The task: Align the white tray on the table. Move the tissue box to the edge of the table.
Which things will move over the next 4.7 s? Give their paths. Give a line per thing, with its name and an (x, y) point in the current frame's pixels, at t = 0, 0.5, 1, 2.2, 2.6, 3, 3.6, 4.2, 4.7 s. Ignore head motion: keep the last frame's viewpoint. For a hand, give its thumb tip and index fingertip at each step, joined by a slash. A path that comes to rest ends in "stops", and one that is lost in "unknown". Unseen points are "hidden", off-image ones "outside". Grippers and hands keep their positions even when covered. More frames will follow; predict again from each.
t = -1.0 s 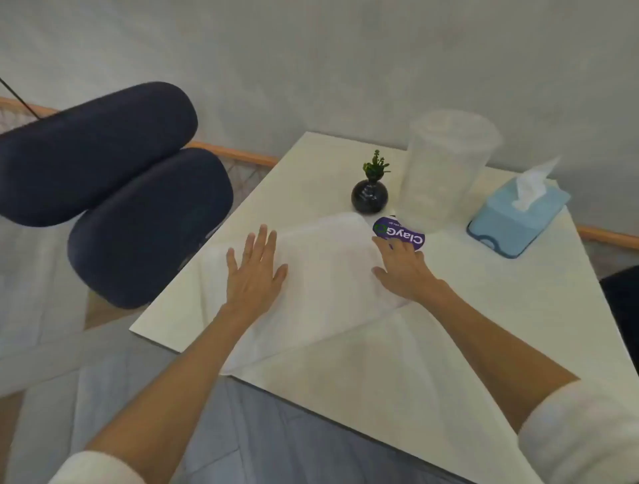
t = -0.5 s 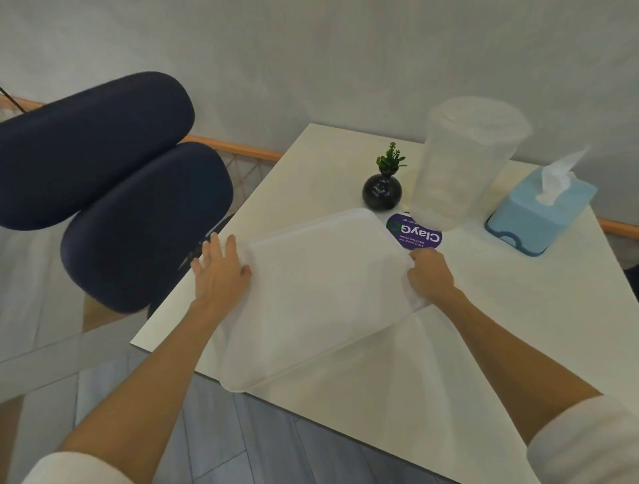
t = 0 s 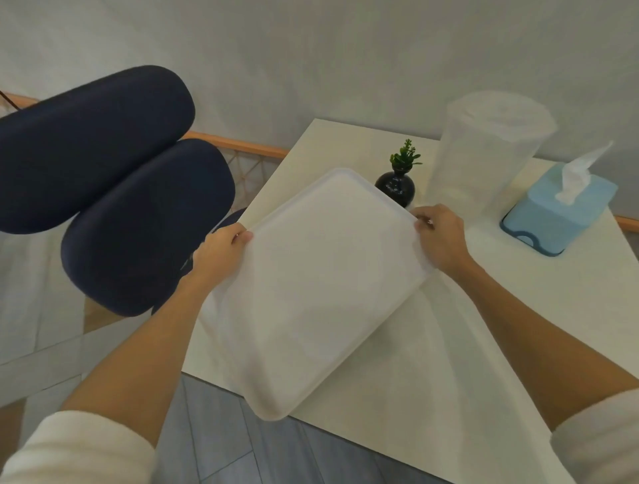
white rectangular tray: (315, 284) (300, 265) (298, 258) (299, 268) (293, 270) (293, 268) (228, 264) stops
light blue tissue box: (558, 211) (558, 211) (558, 211) (558, 211) (558, 211) (558, 211) (558, 211) (572, 210) (575, 204)
left hand: (246, 230)/(248, 239) (211, 237)/(216, 245) (215, 236)/(222, 247) (221, 257)/(218, 252) (215, 263)/(211, 258) (228, 244)/(218, 230) (533, 162)/(529, 159) (574, 220)/(534, 215) (591, 205)/(547, 186)
right hand: (427, 219)/(411, 213) (362, 250)/(364, 243) (355, 253)/(357, 257) (350, 270)/(360, 266) (348, 279)/(356, 277) (363, 264)/(375, 255) (618, 193)/(597, 192) (624, 176)/(616, 166) (625, 187)/(621, 189)

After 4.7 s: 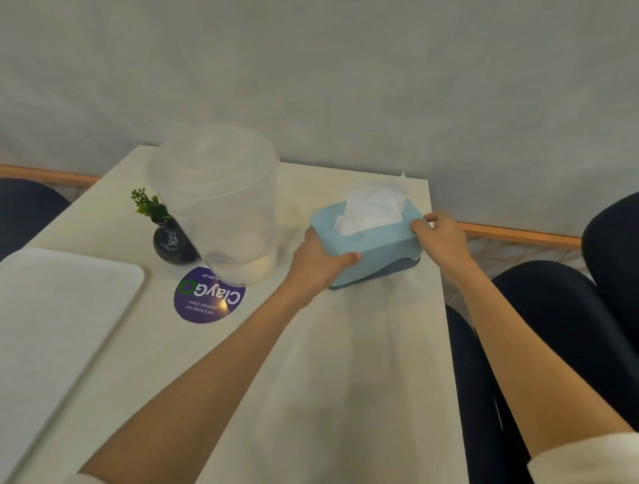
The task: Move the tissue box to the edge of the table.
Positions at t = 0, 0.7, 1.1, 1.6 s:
light blue tissue box: (367, 242) (378, 191) (378, 177) (380, 177)
left hand: (360, 253)/(329, 227) (345, 183)/(335, 182) (348, 168)/(339, 166) (350, 173)/(329, 148)
right hand: (415, 219)/(422, 217) (403, 187)/(419, 174) (401, 171)/(416, 160) (406, 172)/(421, 158)

